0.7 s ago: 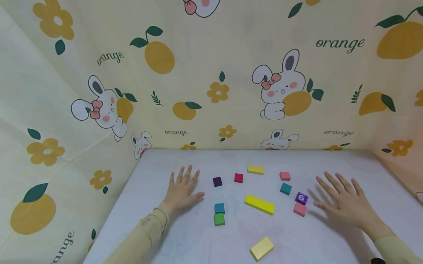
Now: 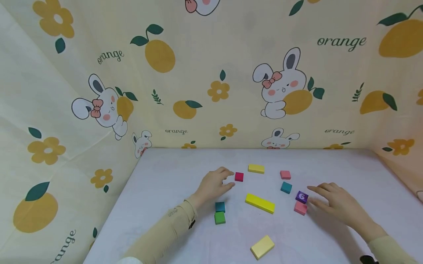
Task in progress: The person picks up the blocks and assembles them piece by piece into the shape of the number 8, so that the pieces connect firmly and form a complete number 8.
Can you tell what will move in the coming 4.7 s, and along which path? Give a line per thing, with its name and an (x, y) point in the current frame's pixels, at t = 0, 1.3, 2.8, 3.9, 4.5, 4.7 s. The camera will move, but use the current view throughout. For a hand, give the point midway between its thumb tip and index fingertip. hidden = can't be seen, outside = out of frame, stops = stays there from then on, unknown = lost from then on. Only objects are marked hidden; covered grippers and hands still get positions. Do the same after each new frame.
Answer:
pink square block: (301, 208) (301, 208) (280, 193) (274, 190) stops
left hand: (238, 179) (252, 197) stops
right hand: (312, 194) (309, 210) (287, 195) (280, 192) (282, 190) (288, 191)

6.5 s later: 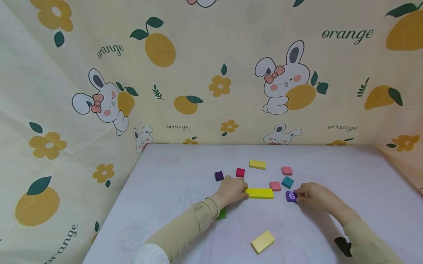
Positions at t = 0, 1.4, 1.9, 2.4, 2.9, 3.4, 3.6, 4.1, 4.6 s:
purple block with number 6: (291, 197) (278, 201) stops
left hand: (251, 194) (251, 194) (251, 194) (251, 194) (251, 192) (244, 189) (237, 188) (223, 197) (223, 202)
right hand: (299, 199) (287, 203) stops

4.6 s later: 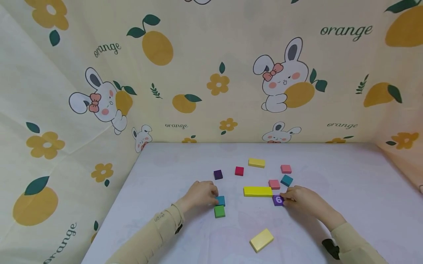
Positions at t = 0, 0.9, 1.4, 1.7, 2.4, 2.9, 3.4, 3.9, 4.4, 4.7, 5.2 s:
teal square block: (220, 200) (221, 199) (227, 190) (231, 187) (238, 184) stops
left hand: (222, 201) (223, 199) (228, 191) (233, 187) (239, 183) (240, 183) (239, 187) (227, 202) (219, 213) (219, 213) (226, 209)

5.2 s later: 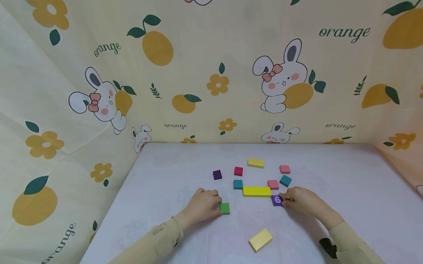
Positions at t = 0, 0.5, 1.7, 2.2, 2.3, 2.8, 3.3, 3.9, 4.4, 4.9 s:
green square block: (225, 208) (235, 205) (240, 199) stops
left hand: (225, 209) (235, 204) (240, 199) stops
right hand: (285, 201) (285, 201) (285, 201) (285, 202) (285, 202) (283, 200) (291, 188) stops

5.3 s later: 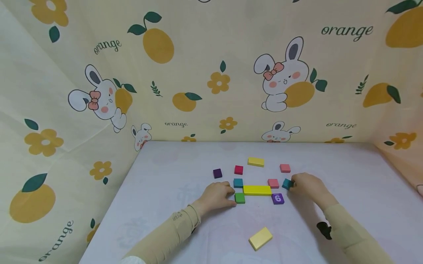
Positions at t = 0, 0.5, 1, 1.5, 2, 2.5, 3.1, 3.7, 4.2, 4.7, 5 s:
teal square block: (288, 184) (293, 194) (294, 205) (287, 211) (280, 212) stops
right hand: (295, 189) (302, 199) (303, 209) (295, 214) (288, 216) stops

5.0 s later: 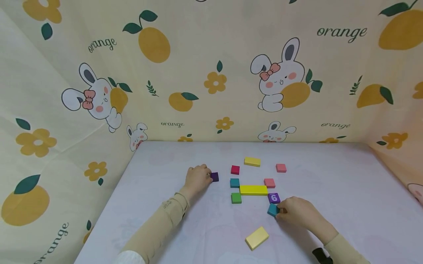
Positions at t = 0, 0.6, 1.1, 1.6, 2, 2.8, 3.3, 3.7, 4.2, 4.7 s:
dark purple square block: (214, 177) (216, 187) (219, 195) (223, 205) (230, 211) (241, 209) stops
left hand: (216, 177) (217, 186) (220, 195) (224, 205) (230, 211) (241, 211) stops

